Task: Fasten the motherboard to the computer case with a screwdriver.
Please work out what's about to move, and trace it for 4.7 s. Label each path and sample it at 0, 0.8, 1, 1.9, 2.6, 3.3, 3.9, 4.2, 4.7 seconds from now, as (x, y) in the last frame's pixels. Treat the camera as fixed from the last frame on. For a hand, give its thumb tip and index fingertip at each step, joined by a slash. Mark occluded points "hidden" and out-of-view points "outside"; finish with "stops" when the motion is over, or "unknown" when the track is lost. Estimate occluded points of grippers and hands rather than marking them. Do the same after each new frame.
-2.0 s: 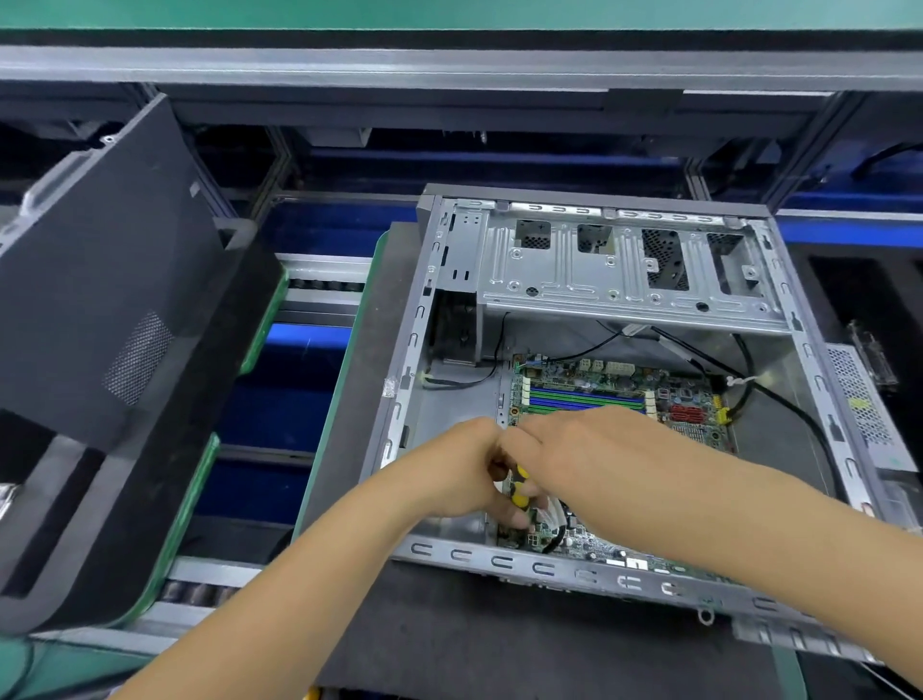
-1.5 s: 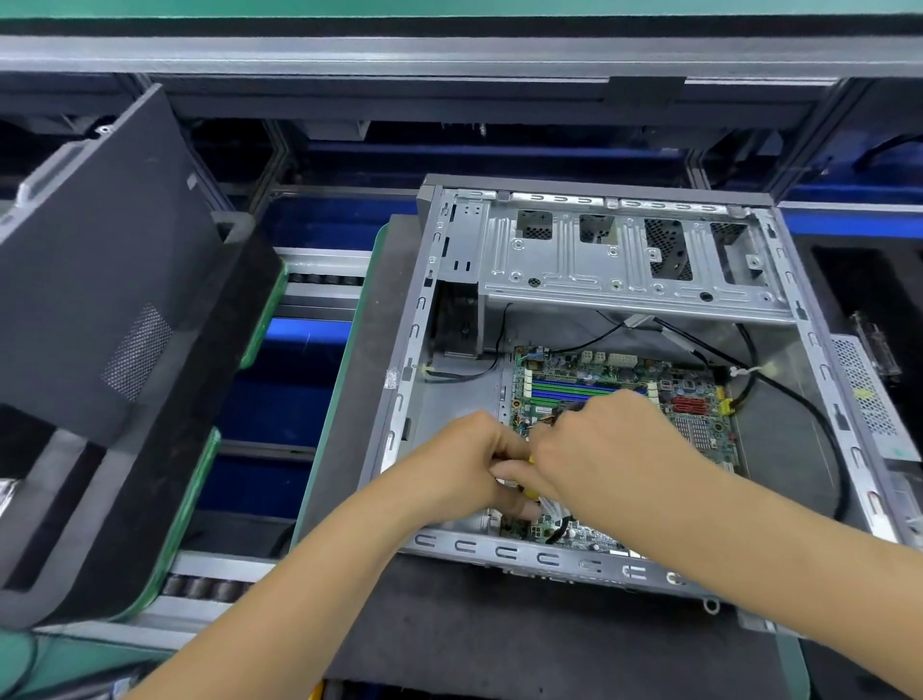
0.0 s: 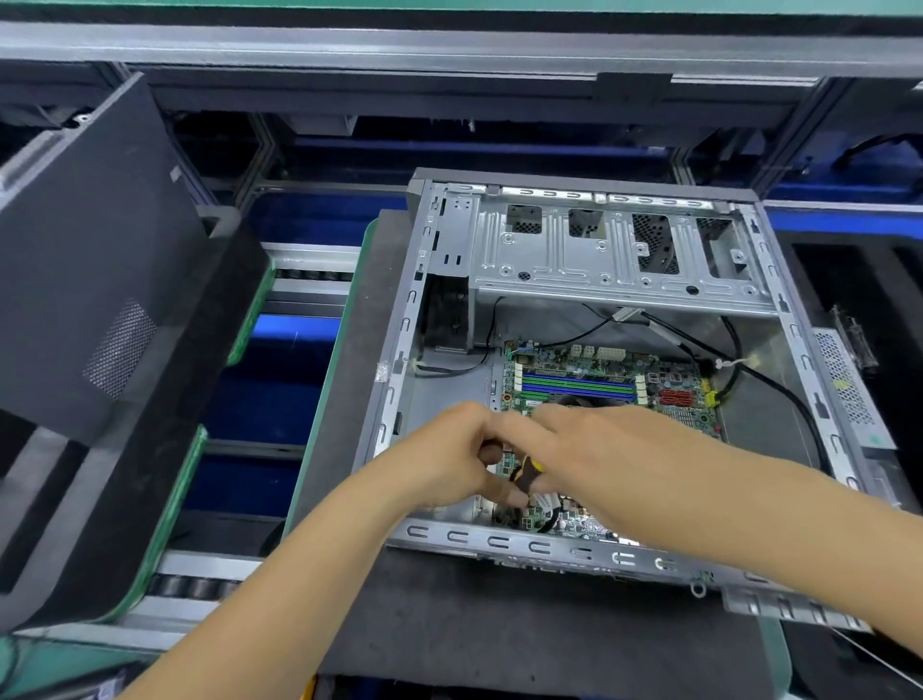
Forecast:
short yellow and black screwdriver: (528, 471) (518, 472) (517, 472) hidden outside outside hidden hidden hidden
long orange and black screwdriver: hidden hidden hidden hidden outside outside (789, 124) outside outside
left hand: (531, 503)/(528, 484) (538, 503)/(536, 488) (532, 501)/(516, 492) (461, 434)/(478, 425) outside outside (531, 175)/(578, 193) (559, 153)/(576, 147) (507, 331)/(517, 323)
right hand: (525, 474)/(507, 432) (502, 439)/(552, 441) (534, 460)/(506, 437) (352, 422)/(402, 382) outside outside outside/(909, 72) outside outside

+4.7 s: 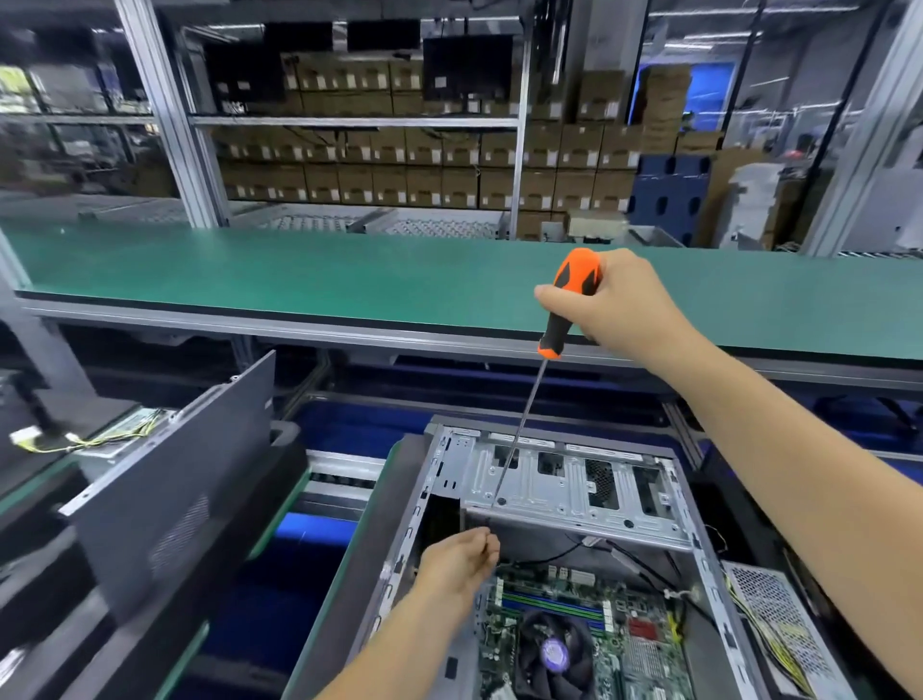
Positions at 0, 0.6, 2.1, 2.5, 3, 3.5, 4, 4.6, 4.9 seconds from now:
long orange and black screwdriver: (551, 346) (564, 341) (545, 394) (548, 390) (543, 388) (541, 391) (529, 396) (510, 422) (511, 425)
left hand: (486, 546)/(494, 539) (497, 519)/(496, 509) (489, 542)/(495, 537) (494, 534)/(501, 528) (495, 529)/(504, 514) (498, 529)/(506, 513) (481, 553)/(488, 557) (478, 616)/(485, 569) (476, 616)/(489, 574)
right hand: (540, 287)/(570, 310) (552, 282)/(583, 308) (530, 340)/(550, 361) (534, 338)/(557, 357) (527, 335)/(552, 354) (526, 338)/(552, 358) (515, 351)/(539, 365) (494, 377)/(520, 390) (497, 380)/(526, 397)

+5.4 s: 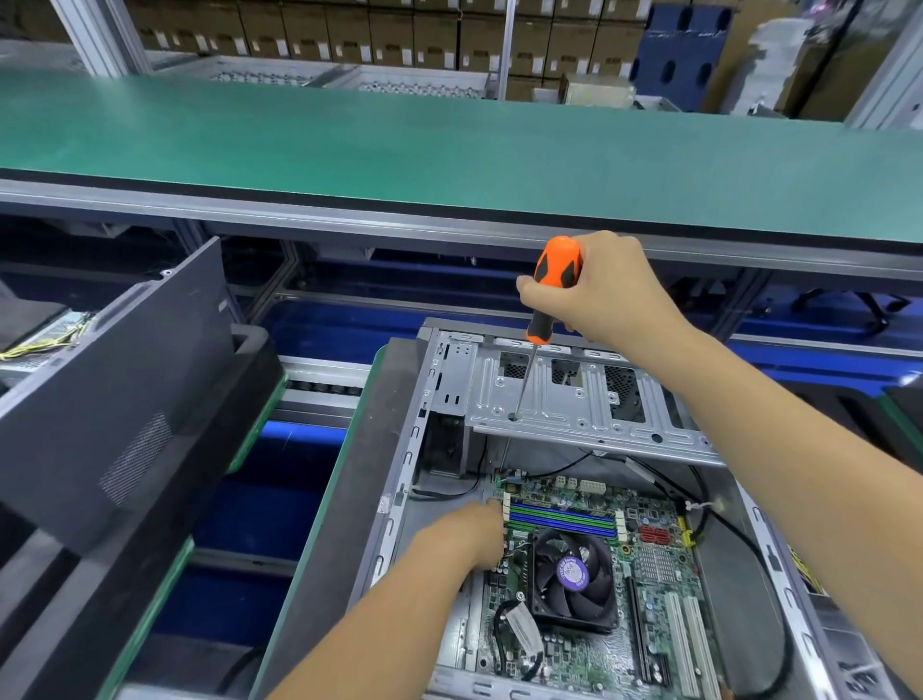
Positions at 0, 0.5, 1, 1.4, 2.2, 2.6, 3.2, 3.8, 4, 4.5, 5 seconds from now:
left hand: (481, 531)/(490, 494) (534, 376)/(520, 376) (526, 377)/(520, 376) (525, 374)/(526, 373) (522, 371)/(528, 373) (526, 367)/(535, 356) (523, 362)/(535, 361) (530, 355)/(533, 350) (540, 359)/(535, 366) stops
right hand: (520, 275)/(564, 298) (497, 283)/(539, 295) (501, 294)/(519, 260) (519, 301)/(523, 276) (526, 287)/(527, 272) (502, 281)/(544, 260) (502, 283)/(524, 259) (507, 279)/(535, 253) (492, 275)/(576, 245) (496, 282)/(554, 261) (519, 294)/(542, 267)

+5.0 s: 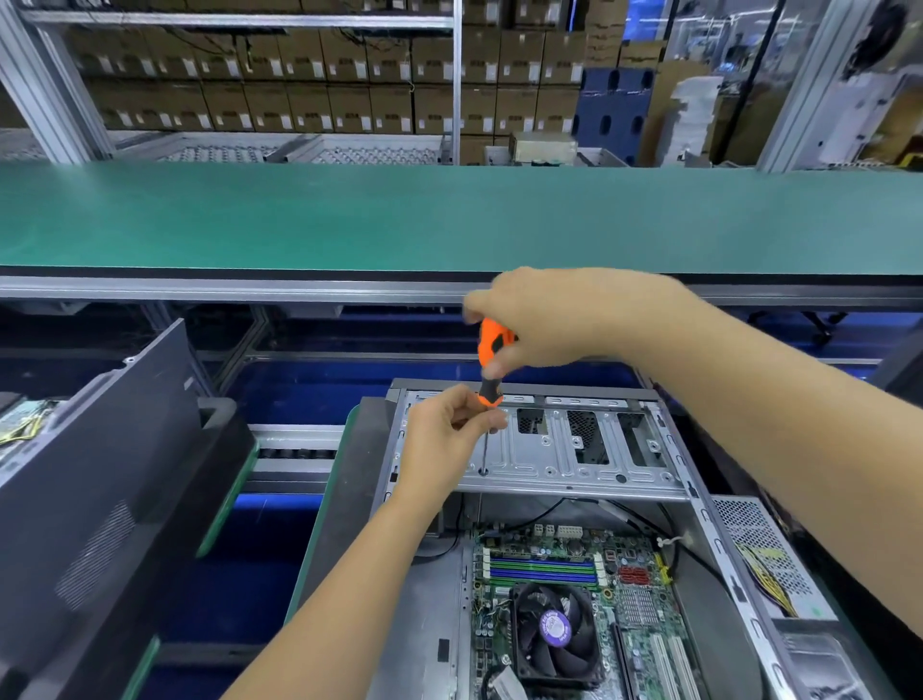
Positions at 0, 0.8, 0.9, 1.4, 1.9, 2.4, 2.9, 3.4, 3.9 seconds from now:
long orange and black screwdriver: (487, 394) (491, 398) (488, 396) (486, 395) (497, 395) (530, 349) (514, 364) hidden hidden
left hand: (501, 416)/(491, 422) (494, 413)/(487, 418) (494, 412)/(489, 417) (495, 414)/(489, 413) (483, 454)/(477, 464) (447, 562)/(461, 536) (439, 551)/(451, 527) (509, 442)/(554, 461) (448, 649)/outside
right hand: (470, 361)/(491, 333) (464, 359)/(496, 336) (476, 359)/(478, 339) (446, 342)/(504, 326) (450, 341)/(518, 325) (463, 294)/(528, 268) (460, 301)/(526, 279) (516, 392)/(622, 359) outside

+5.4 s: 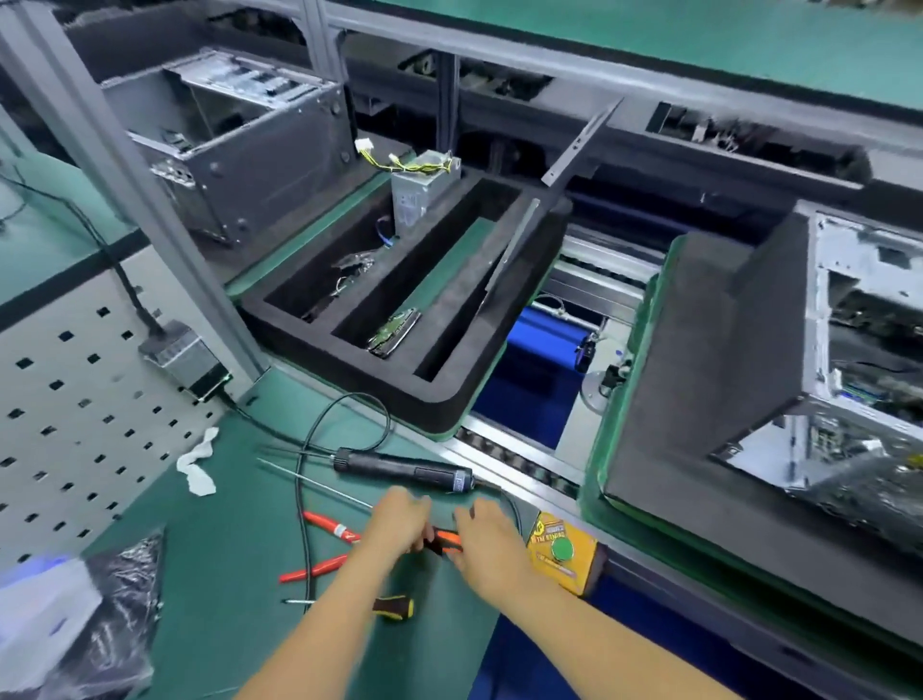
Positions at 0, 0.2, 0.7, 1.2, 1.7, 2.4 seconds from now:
long orange and black screwdriver: (433, 538) (463, 535) stops
left hand: (421, 505)/(431, 541) (520, 452)/(508, 479) outside outside outside (562, 521)/(546, 528)
right hand: (455, 543)/(461, 514) (518, 483)/(528, 485) outside outside outside (605, 550)/(610, 564)

